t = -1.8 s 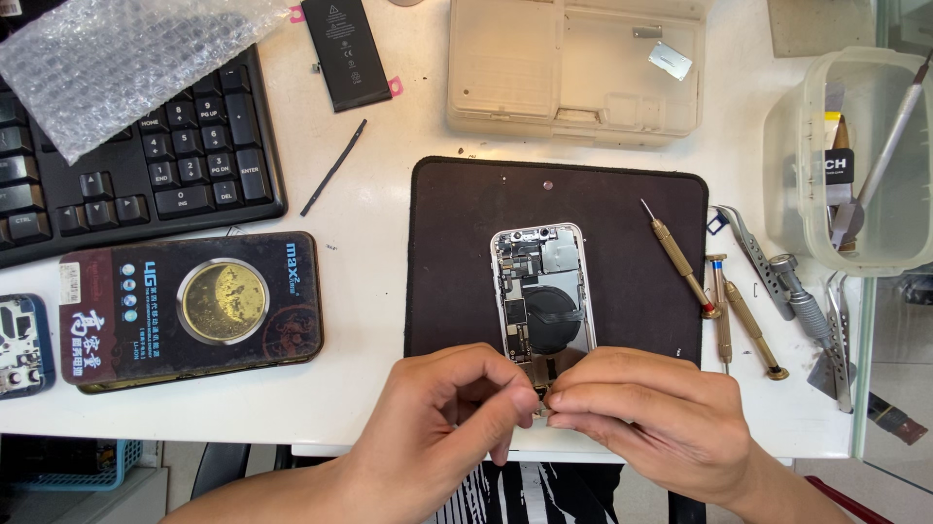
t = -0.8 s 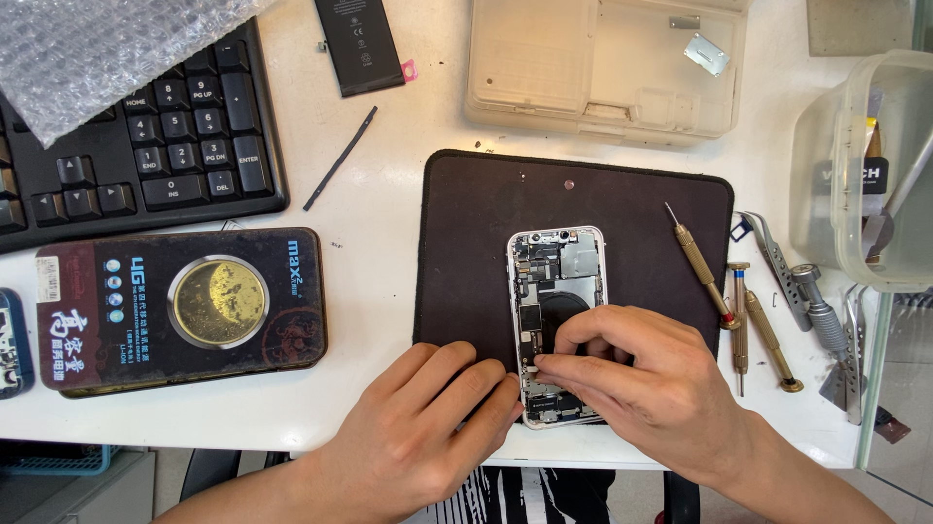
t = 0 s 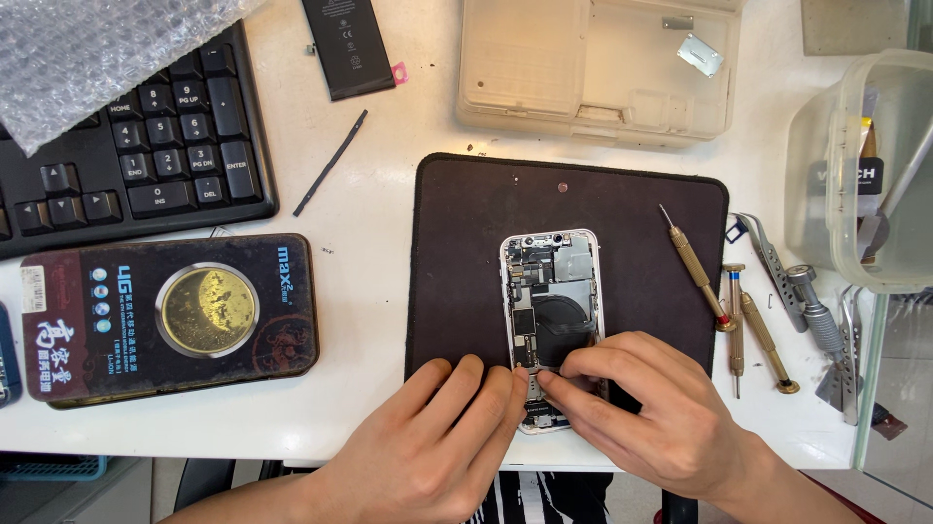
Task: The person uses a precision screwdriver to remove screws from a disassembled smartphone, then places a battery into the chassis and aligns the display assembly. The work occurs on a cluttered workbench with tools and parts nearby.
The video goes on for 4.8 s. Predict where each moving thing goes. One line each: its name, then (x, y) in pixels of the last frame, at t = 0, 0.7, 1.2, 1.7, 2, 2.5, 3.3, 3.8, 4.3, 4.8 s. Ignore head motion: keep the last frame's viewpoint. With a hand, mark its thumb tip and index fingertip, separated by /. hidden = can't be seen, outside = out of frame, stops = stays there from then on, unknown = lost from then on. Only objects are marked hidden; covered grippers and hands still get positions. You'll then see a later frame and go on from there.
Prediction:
gold precision screwdriver with red band: (694, 266) (694, 266) (694, 266) (694, 266) (694, 266) (694, 266) (694, 266) (694, 267) (674, 163) (626, 149)
left hand: (494, 441)/(513, 381) (501, 432)/(515, 382) (507, 437)/(517, 387) (499, 438)/(513, 382) (506, 425)/(521, 377) (511, 422)/(522, 382) (510, 422)/(520, 377) (527, 414)/(519, 380) stops
right hand: (556, 399)/(555, 374) (555, 399)/(547, 373) (551, 401)/(546, 376) (557, 404)/(544, 374) (554, 402)/(544, 371) (559, 402)/(543, 372) (561, 401)/(554, 375) (703, 284)/(727, 274) (706, 143)/(683, 134) (607, 154)/(672, 80)

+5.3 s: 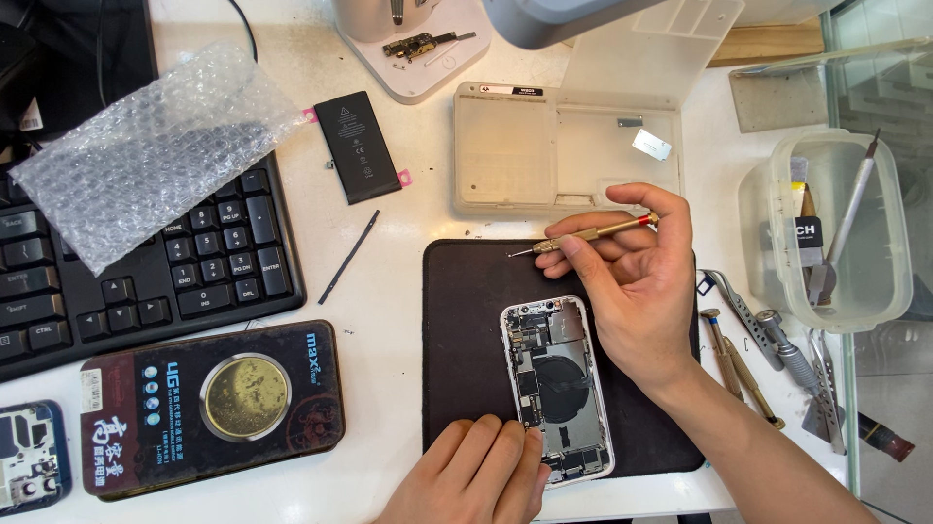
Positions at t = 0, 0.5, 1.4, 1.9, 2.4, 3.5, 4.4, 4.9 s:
gold precision screwdriver with red band: (589, 236) (674, 317) (630, 424) (629, 424) (626, 426) (627, 424) (610, 447) (582, 455)
left hand: (545, 470)/(529, 436) (543, 471)/(530, 438) (549, 478)/(547, 436) (549, 476)/(546, 438) (545, 482)/(546, 435) (529, 492)/(545, 433) (539, 484)/(541, 433) (535, 481)/(543, 432)
right hand: (572, 242)/(609, 193) (672, 328)/(735, 242) (623, 432)/(668, 361) (626, 433)/(671, 360) (620, 435)/(670, 362) (619, 435)/(661, 361) (600, 461)/(655, 427) (585, 466)/(596, 467)

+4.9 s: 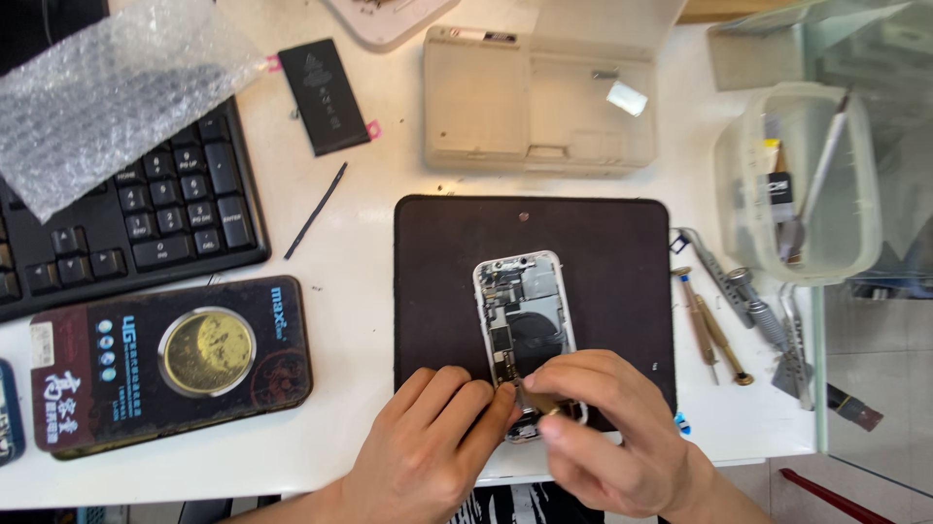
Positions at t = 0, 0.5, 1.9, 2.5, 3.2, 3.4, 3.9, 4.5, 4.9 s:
gold precision screwdriver with red band: (541, 403) hidden hidden hidden hidden hidden hidden (748, 367) (645, 392)
translucent inner lid of plastic parts box: (478, 99) (478, 99) hidden hidden (458, 112) (464, 117) (471, 81) (482, 16) outside
right hand: (548, 418)/(552, 413) (578, 481)/(551, 452) (549, 370)/(551, 354) (613, 334)/(626, 295) (520, 166)/(495, 100) (508, 162)/(481, 104) (539, 28)/outside (927, 377)/(739, 300) (646, 391)/(645, 329)

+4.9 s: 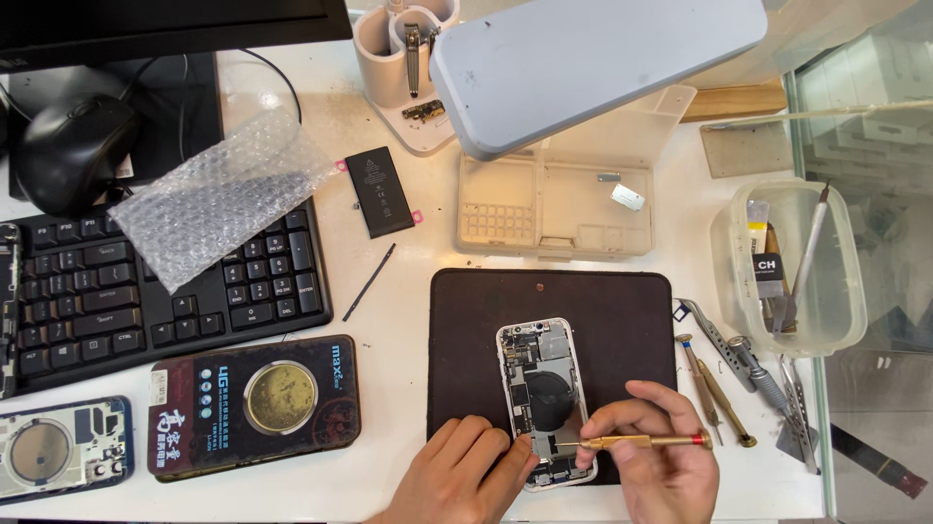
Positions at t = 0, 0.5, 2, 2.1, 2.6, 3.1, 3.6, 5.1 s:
gold precision screwdriver with red band: (637, 441) (621, 441) (599, 440) (598, 439) (597, 438) (597, 439) (575, 450) (576, 436)
right hand: (637, 440)/(638, 385) (599, 440)/(668, 377) (577, 445)/(641, 381) (575, 444)/(637, 379) (576, 443)/(636, 380) (578, 443)/(638, 381) (554, 453)/(610, 420) (563, 440)/(617, 398)

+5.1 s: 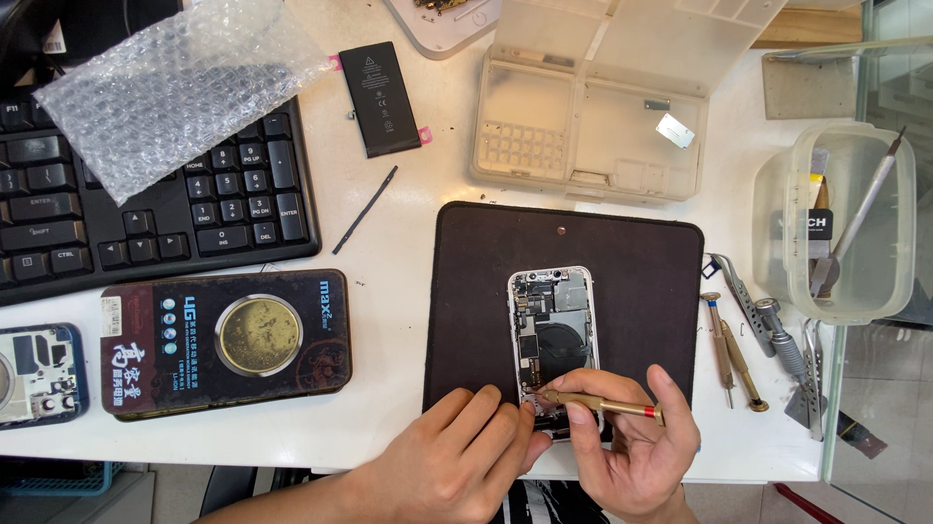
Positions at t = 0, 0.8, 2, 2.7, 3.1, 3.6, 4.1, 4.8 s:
gold precision screwdriver with red band: (599, 403) (591, 405) (550, 419) (543, 416) (542, 427) (549, 421) (712, 244) (540, 116)
left hand: (538, 448)/(521, 416) (538, 448)/(520, 417) (514, 454)/(518, 421) (518, 453)/(513, 425) (512, 454)/(513, 426) (516, 452)/(516, 427) (541, 451)/(526, 416) (536, 455)/(519, 420)
right hand: (580, 405)/(657, 367) (574, 407)/(646, 372) (545, 423)/(581, 410) (540, 437)/(549, 434) (530, 432)/(539, 435) (533, 437)/(552, 440) (698, 258)/(788, 223) (551, 126)/(569, 64)

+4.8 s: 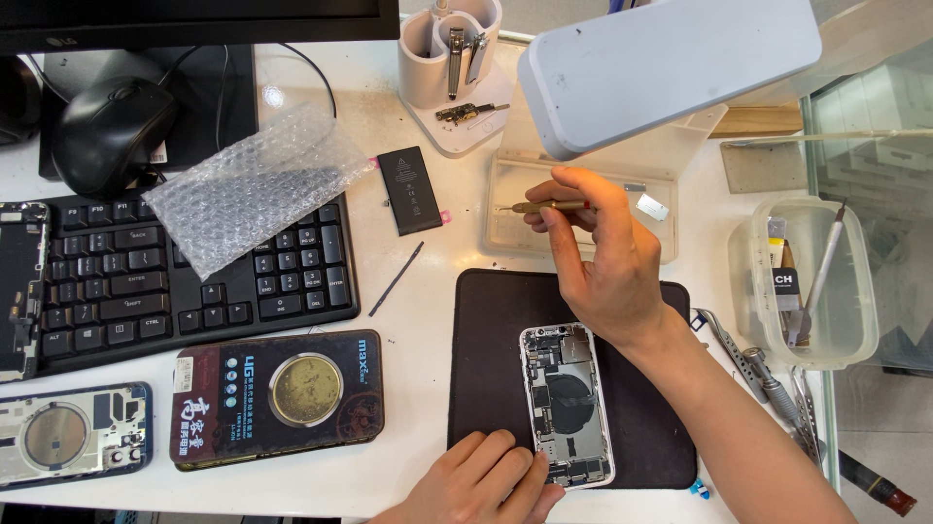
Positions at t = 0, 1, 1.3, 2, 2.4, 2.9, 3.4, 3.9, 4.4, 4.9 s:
gold precision screwdriver with red band: (542, 207) (588, 381) (587, 384) (589, 388) (588, 388) (591, 387) (773, 345) (777, 355) (653, 349) (608, 402)
left hand: (557, 497)/(539, 464) (539, 439)/(522, 419) (534, 437)/(520, 422) (535, 444)/(520, 426) (533, 442)/(518, 428) (529, 439)/(517, 429) (507, 417)/(506, 385) (513, 412)/(517, 390) (522, 423)/(528, 400) (524, 439)/(525, 414)
right hand: (551, 212)/(561, 173) (586, 377)/(606, 312) (584, 384)/(604, 319) (590, 385)/(609, 321) (590, 387)/(610, 322) (594, 379)/(618, 317) (782, 326)/(822, 279) (769, 336)/(843, 291) (655, 383)/(650, 310) (599, 396)/(600, 343)

